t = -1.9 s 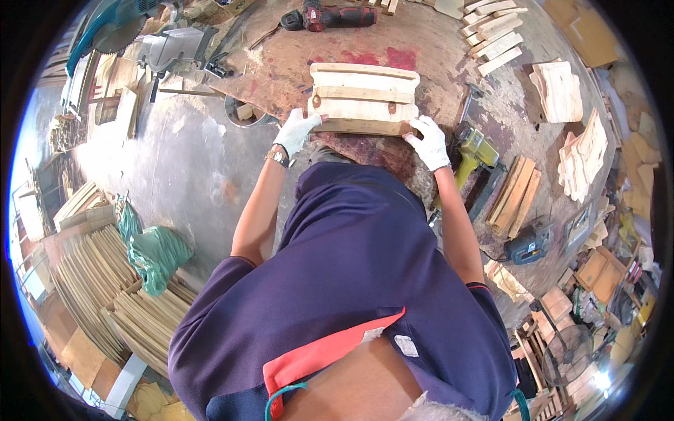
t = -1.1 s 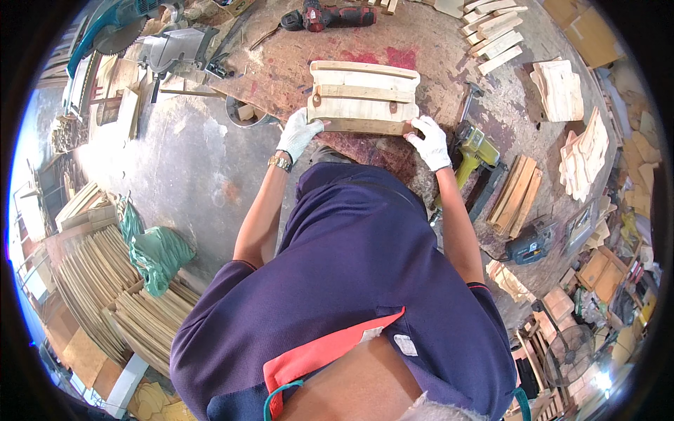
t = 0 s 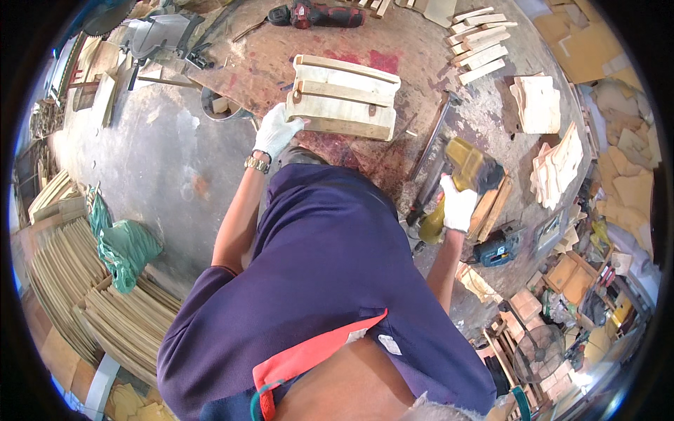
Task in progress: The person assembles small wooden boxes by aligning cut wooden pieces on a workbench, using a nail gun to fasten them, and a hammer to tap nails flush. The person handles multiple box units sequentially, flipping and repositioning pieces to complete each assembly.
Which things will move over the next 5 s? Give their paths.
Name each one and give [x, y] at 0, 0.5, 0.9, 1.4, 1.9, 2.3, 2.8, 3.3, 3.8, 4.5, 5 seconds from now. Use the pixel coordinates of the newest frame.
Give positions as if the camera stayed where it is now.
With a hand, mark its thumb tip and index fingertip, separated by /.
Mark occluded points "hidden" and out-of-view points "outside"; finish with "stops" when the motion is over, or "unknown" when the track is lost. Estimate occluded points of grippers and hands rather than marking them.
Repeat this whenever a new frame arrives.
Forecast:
wooden panel with three slats: [343, 98] [343, 96] [344, 93] [343, 87] [300, 69] [337, 89] [353, 99] [379, 100] [380, 100] stops
yellow-green nail gun: [459, 179] [419, 166] [400, 157] [372, 143] [454, 161] [461, 176] [455, 176] stops
claw hammer: [434, 134] [434, 134] [434, 134] [434, 134] [434, 134] [434, 134] [449, 125] [440, 128] [411, 156] [402, 141] [340, 124]
left hand: [306, 121]/[295, 116] [305, 120]/[293, 113] [309, 119]/[293, 116] [303, 113]/[295, 110] [272, 81]/[255, 82] [382, 138]/[399, 127] [320, 88]/[308, 74] [333, 99]/[322, 84] [335, 100]/[325, 83] [332, 98]/[330, 82] [332, 99]/[331, 82]
right hand: [441, 176]/[441, 181] [406, 175]/[405, 170] [392, 172]/[391, 160] [368, 162]/[366, 145] [432, 170]/[443, 167] [446, 181]/[471, 173] [415, 155]/[435, 139] [418, 152]/[420, 144] [402, 176]/[404, 183] [400, 164]/[399, 169] [363, 148]/[374, 150]

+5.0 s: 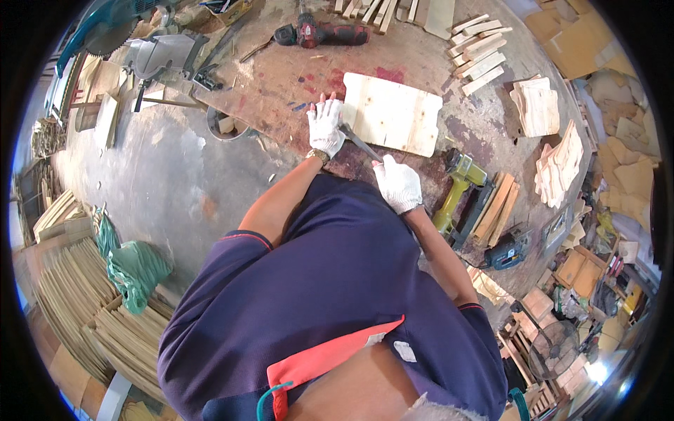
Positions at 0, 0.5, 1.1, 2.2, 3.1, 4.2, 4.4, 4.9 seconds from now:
claw hammer: [364, 147] [378, 154] [407, 166] [419, 122] [465, 138] [437, 103] [460, 96] [432, 92]
right hand: [376, 165]/[386, 166] [382, 168]/[392, 173] [404, 183]/[412, 187] [414, 140]/[421, 147] [436, 151]/[434, 156] [432, 111]/[431, 119] [435, 110]/[434, 115] [420, 111]/[426, 119]

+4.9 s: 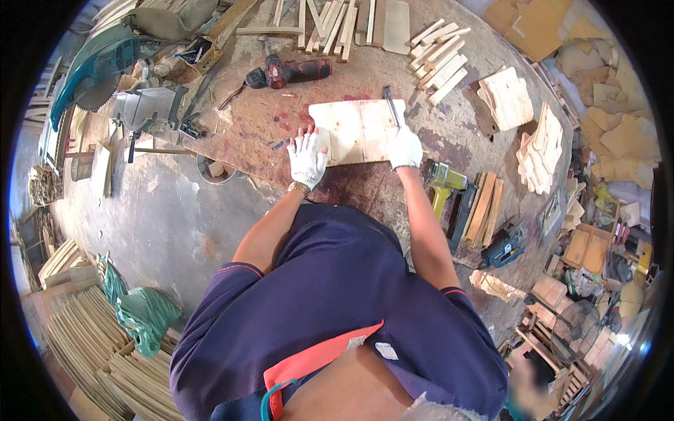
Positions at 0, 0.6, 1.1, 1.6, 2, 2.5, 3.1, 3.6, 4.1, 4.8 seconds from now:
wooden panel with three slats: [357, 131] [360, 130] [360, 130] [362, 130] [365, 129] [365, 128] [365, 127] [365, 128] [359, 128] [412, 125]
claw hammer: [393, 111] [378, 108] [370, 117] [374, 116] [347, 142] [355, 131] [344, 113] [342, 120] [369, 147] [388, 180]
right hand: [392, 130]/[399, 135] [379, 123]/[383, 129] [375, 125]/[380, 131] [372, 134]/[379, 137] [356, 153]/[359, 158] [357, 156]/[365, 160] [348, 121]/[354, 120] [348, 129]/[354, 127] [372, 166]/[376, 170] [431, 174]/[408, 162]

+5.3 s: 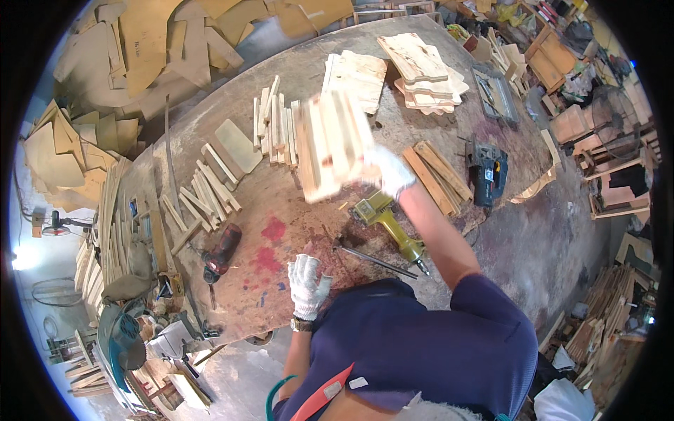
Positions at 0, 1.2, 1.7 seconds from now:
wooden panel with three slats: [332, 142] [350, 86] [350, 86]
flat scalloped wooden board: [413, 58] [412, 63] [429, 72]
right hand: [363, 153]/[345, 150] [421, 80]/[440, 72] [432, 99]/[440, 106]

